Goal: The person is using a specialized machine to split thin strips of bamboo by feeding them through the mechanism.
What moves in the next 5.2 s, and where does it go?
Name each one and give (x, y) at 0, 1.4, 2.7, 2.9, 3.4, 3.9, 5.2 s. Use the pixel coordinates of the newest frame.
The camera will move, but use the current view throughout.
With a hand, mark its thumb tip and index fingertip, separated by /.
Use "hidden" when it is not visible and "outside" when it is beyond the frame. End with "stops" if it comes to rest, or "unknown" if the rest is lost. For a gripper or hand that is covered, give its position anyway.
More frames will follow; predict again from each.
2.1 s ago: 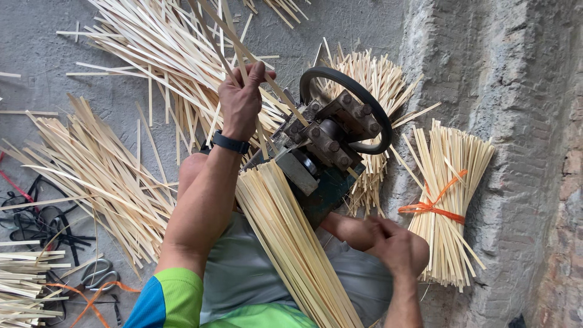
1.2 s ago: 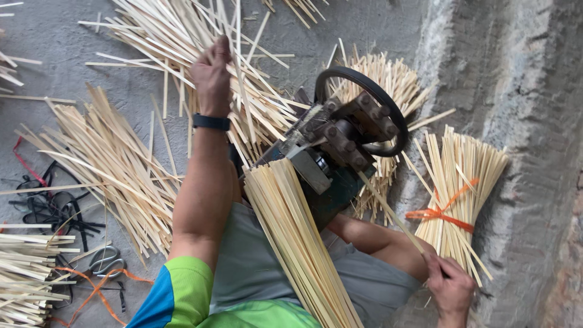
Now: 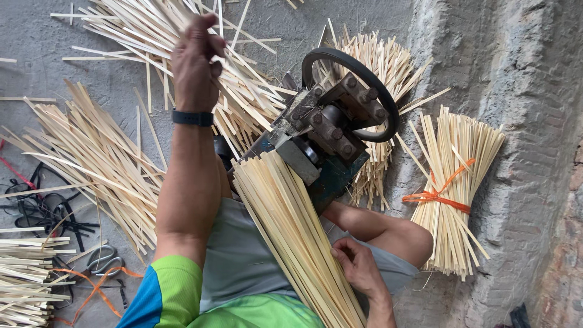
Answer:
bunch of thin bamboo strips: (189, 32) hidden hidden (271, 87) (208, 51) (242, 47) (189, 41)
thin bamboo strip: hidden hidden hidden (503, 233) (474, 245) (452, 241) hidden
left hand: (196, 22)/(213, 20) (243, 89)/(243, 94) unknown
right hand: (333, 252)/(334, 251) (348, 253)/(348, 251) (415, 236)/(440, 216) (443, 227)/(514, 202) (400, 193)/(406, 192) (370, 172)/(376, 170) (335, 243)/(335, 234)

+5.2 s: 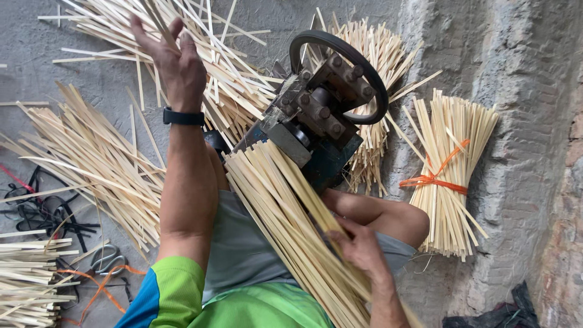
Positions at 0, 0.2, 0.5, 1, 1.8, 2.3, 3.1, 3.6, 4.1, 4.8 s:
bunch of thin bamboo strips: (173, 46) (175, 50) (167, 45) (200, 47) (223, 55) (239, 60) (237, 58) (240, 58) (184, 38) (224, 53)
thin bamboo strip: hidden hidden hidden (401, 235) (436, 221) (410, 211) (417, 213) (304, 106) hidden hidden
thin bamboo strip: hidden hidden hidden hidden hidden hidden hidden hidden (420, 222) (314, 124)
left hand: (184, 42)/(134, 15) (196, 42)/(179, 24) (180, 30)/(186, 33) (206, 32)/(222, 36) (249, 44)/(254, 52) (265, 54)/(269, 58) (261, 50)/(265, 56) (265, 48)/(274, 59) (196, 22)/(210, 23) (262, 48)/(230, 38)
right hand: (331, 232)/(332, 224) (345, 217)/(347, 211) (355, 222)/(357, 213) (386, 230)/(390, 223) (397, 189)/(400, 187) (378, 189)/(378, 185) (385, 186)/(387, 178) (370, 192)/(377, 182) (407, 210)/(409, 204) (375, 195)/(374, 193)

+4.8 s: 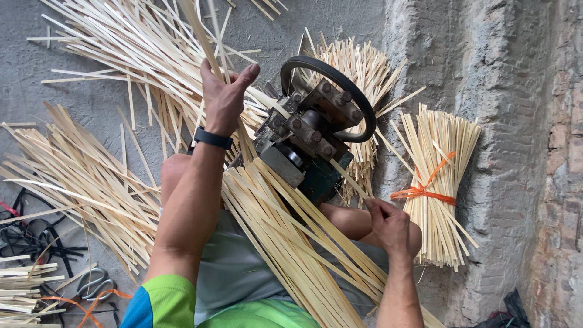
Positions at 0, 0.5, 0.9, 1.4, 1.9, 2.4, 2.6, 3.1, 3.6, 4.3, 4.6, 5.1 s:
bunch of thin bamboo strips: (217, 71) (202, 55) (165, 78) (197, 78) (208, 73) (219, 74) (218, 75) (176, 65) (356, 138) (205, 74) (226, 76) (195, 58)
thin bamboo strip: hidden hidden hidden (383, 258) (428, 236) (291, 120) (243, 77) hidden hidden hidden hidden hidden
thin bamboo strip: hidden hidden hidden hidden hidden hidden hidden hidden (349, 187) (381, 191) (285, 115) hidden
left hand: (253, 66)/(223, 57) (233, 67)/(217, 51) (159, 43)/(164, 40) (206, 55)/(207, 63) (231, 62)/(232, 67) (243, 64)/(249, 64) (240, 62)/(247, 62) (185, 51)/(207, 54) (295, 179)/(303, 179) (228, 67)/(231, 74) (251, 70)/(256, 76) (210, 50)/(227, 57)
right hand: (366, 206)/(365, 204) (344, 234)/(341, 230) (352, 242)/(355, 230) (360, 243)/(361, 237) (386, 207)/(389, 198) (365, 201)/(369, 192) (342, 227)/(342, 219) (360, 233)/(359, 225) (330, 196)/(335, 176) (365, 184)/(368, 176) (361, 190)/(362, 181) (383, 223)/(380, 218)

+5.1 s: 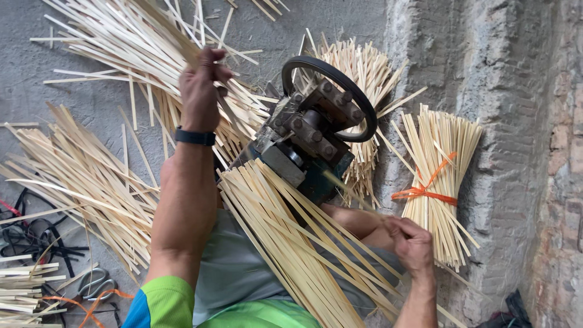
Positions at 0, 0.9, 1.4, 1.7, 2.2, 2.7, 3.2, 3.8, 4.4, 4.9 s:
bunch of thin bamboo strips: (196, 59) (228, 78) (200, 68) (191, 71) (200, 71) (218, 76) (165, 67) (212, 69) (209, 65) (370, 196)
thin bamboo strip: (401, 232) (292, 117) hidden hidden hidden hidden hidden hidden hidden hidden
thin bamboo strip: hidden hidden (360, 243) (379, 237) (375, 191) (244, 71) hidden hidden hidden hidden
thin bamboo strip: hidden hidden hidden hidden hidden hidden (397, 238) (340, 165) (237, 55) hidden
left hand: (211, 51)/(228, 59) (255, 73)/(260, 78) (218, 54)/(231, 57) (196, 55)/(217, 57) (227, 63)/(229, 64) (241, 62)/(250, 64) (168, 49)/(187, 44) (238, 62)/(244, 69) (234, 49)/(241, 41) (364, 195)/(370, 188)
right hand: (382, 226)/(380, 220) (366, 194)/(370, 185) (354, 243)/(354, 241) (376, 243)/(374, 238) (365, 190)/(367, 189) (350, 225)/(350, 218) (381, 236)/(381, 231) (372, 195)/(375, 189) (363, 204)/(367, 194) (380, 197)/(392, 182)

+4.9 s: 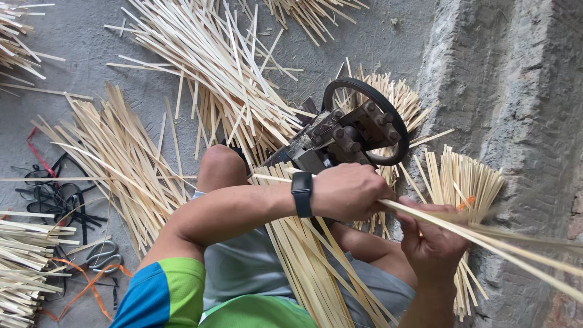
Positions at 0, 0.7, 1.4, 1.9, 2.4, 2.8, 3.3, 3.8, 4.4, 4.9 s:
bunch of thin bamboo strips: (392, 205) (267, 76) (251, 69) (241, 68) (233, 76) (219, 61) (271, 82) (224, 64) (236, 65) (265, 83)
thin bamboo strip: (428, 219) (414, 223) (278, 69) hidden hidden hidden hidden hidden hidden hidden
thin bamboo strip: hidden hidden (337, 244) (349, 250) (401, 249) (421, 238) (327, 125) hidden hidden hidden
thin bamboo strip: hidden hidden hidden hidden hidden hidden hidden (379, 250) (426, 242) (320, 116)
left hand: (386, 204)/(392, 198) (295, 74)/(296, 76) (272, 58)/(280, 55) (254, 56)/(269, 61) (244, 56)/(257, 63) (242, 53)/(220, 52) (298, 75)/(301, 78) (237, 46)/(250, 43) (260, 58)/(259, 55) (293, 75)/(297, 70)
right hand: (401, 208)/(415, 195) (386, 196)/(390, 196) (344, 250)/(344, 246) (351, 257)/(352, 253) (400, 250)/(402, 245) (410, 228)/(418, 221) (390, 218)/(396, 212) (377, 254)/(375, 250) (410, 232)/(416, 223) (394, 219)/(401, 212)

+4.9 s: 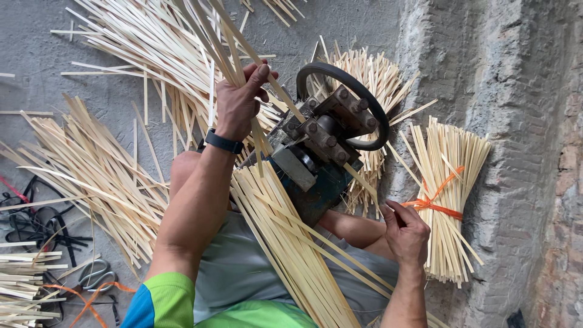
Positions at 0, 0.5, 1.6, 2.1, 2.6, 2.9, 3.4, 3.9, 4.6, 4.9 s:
bunch of thin bamboo strips: (234, 80) (329, 57) (223, 50) (232, 74) (255, 84) (233, 74) (200, 71) (206, 62) (240, 75) (193, 64)
thin bamboo strip: hidden hidden (458, 258) (462, 262) (300, 117) (255, 73) hidden hidden hidden hidden
thin bamboo strip: hidden hidden hidden hidden hidden hidden (354, 256) (419, 241) (292, 103) (222, 63)
left hand: (262, 70)/(267, 64) (332, 74)/(343, 72) (254, 42)/(254, 57) (255, 68)/(257, 73) (280, 81)/(283, 87) (256, 66)/(262, 70) (204, 53)/(225, 53) (219, 49)/(236, 56) (261, 64)/(267, 69) (205, 44)/(216, 46)
right hand: (381, 208)/(387, 200) (386, 212)/(403, 194) (397, 206)/(402, 207) (401, 213)/(405, 214) (370, 195)/(372, 196) (356, 220)/(356, 214) (358, 261)/(357, 258) (409, 229)/(411, 224) (378, 210)/(379, 209) (352, 224)/(353, 220)

